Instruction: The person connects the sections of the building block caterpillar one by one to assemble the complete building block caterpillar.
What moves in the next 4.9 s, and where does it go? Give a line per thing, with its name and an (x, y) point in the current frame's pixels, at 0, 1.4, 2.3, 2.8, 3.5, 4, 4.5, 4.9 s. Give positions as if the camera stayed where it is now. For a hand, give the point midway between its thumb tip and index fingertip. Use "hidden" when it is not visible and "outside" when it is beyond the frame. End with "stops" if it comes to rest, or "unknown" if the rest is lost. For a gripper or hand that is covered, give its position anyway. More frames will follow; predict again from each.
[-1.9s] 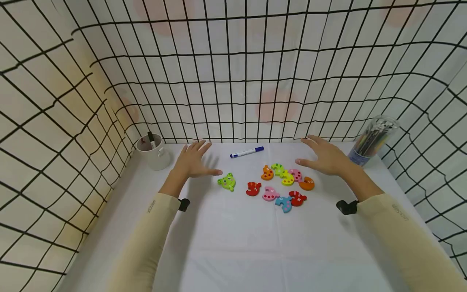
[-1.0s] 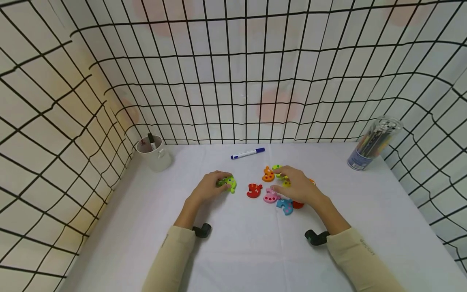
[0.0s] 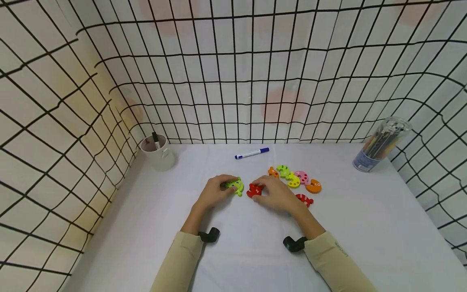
red caterpillar body block: (255, 191) (246, 194) (244, 194) (243, 192) stops
orange dotted caterpillar body block: (273, 173) (273, 173) (273, 173) (272, 177) (270, 180) (268, 182) (256, 188) (251, 190)
right hand: (255, 191) (246, 194) (259, 181) (271, 177) (271, 180) (269, 183) (256, 190) (251, 192)

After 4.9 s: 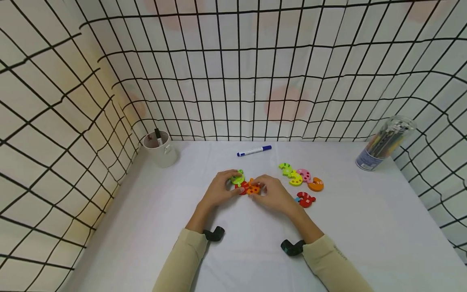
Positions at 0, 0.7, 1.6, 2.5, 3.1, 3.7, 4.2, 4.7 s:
pink caterpillar body block: (278, 196) (278, 196) (278, 196) (278, 192) (278, 191) (272, 185) (258, 185) (256, 187)
right hand: (254, 190) (253, 191) (273, 187) (277, 192) (278, 192) (273, 187) (259, 186) (256, 188)

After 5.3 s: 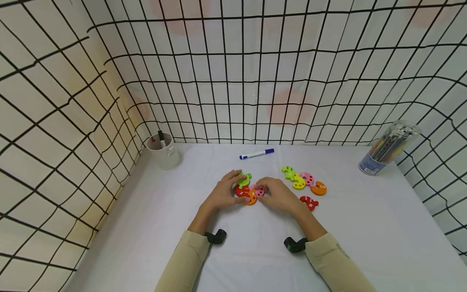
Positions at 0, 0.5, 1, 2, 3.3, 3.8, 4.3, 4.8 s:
lime green caterpillar body block: (288, 172) (288, 172) (289, 172) (287, 173) (265, 183) stops
right hand: (259, 193) (270, 185) (290, 174) (288, 174) (266, 184) (267, 184) (266, 186) (276, 183)

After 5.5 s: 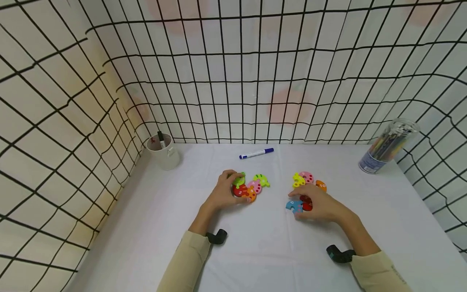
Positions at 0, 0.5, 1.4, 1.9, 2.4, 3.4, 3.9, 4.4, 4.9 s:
blue caterpillar body block: (295, 206) (292, 202) (277, 182) (269, 180) (268, 182) stops
right hand: (295, 206) (292, 202) (274, 181) (267, 180) (267, 181) (272, 181) (293, 183) (303, 184) (305, 188)

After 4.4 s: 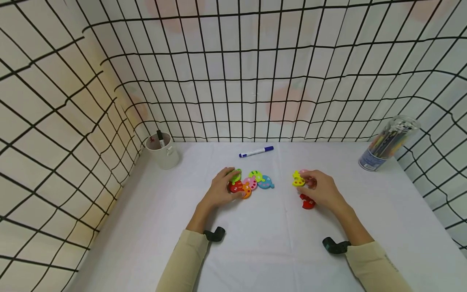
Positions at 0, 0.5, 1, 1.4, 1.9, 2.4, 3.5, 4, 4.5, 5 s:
yellow caterpillar body block: (298, 179) (298, 179) (297, 181) (296, 183) (291, 184) (276, 185) (270, 187) stops
right hand: (303, 182) (305, 186) (302, 187) (298, 186) (292, 185) (276, 183) (270, 186) (278, 186) (299, 192) (306, 200)

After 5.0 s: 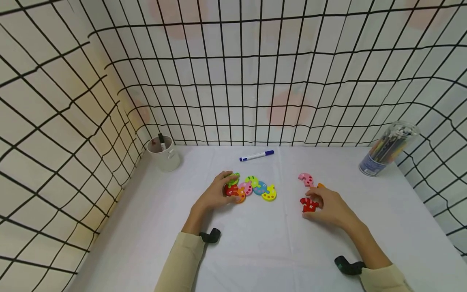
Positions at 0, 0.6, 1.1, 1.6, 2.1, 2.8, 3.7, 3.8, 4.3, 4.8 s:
red caterpillar body block: (309, 205) (303, 196) (288, 186) (279, 184) (277, 186) stops
right hand: (306, 204) (304, 198) (290, 188) (280, 186) (279, 188) (281, 187) (309, 180) stops

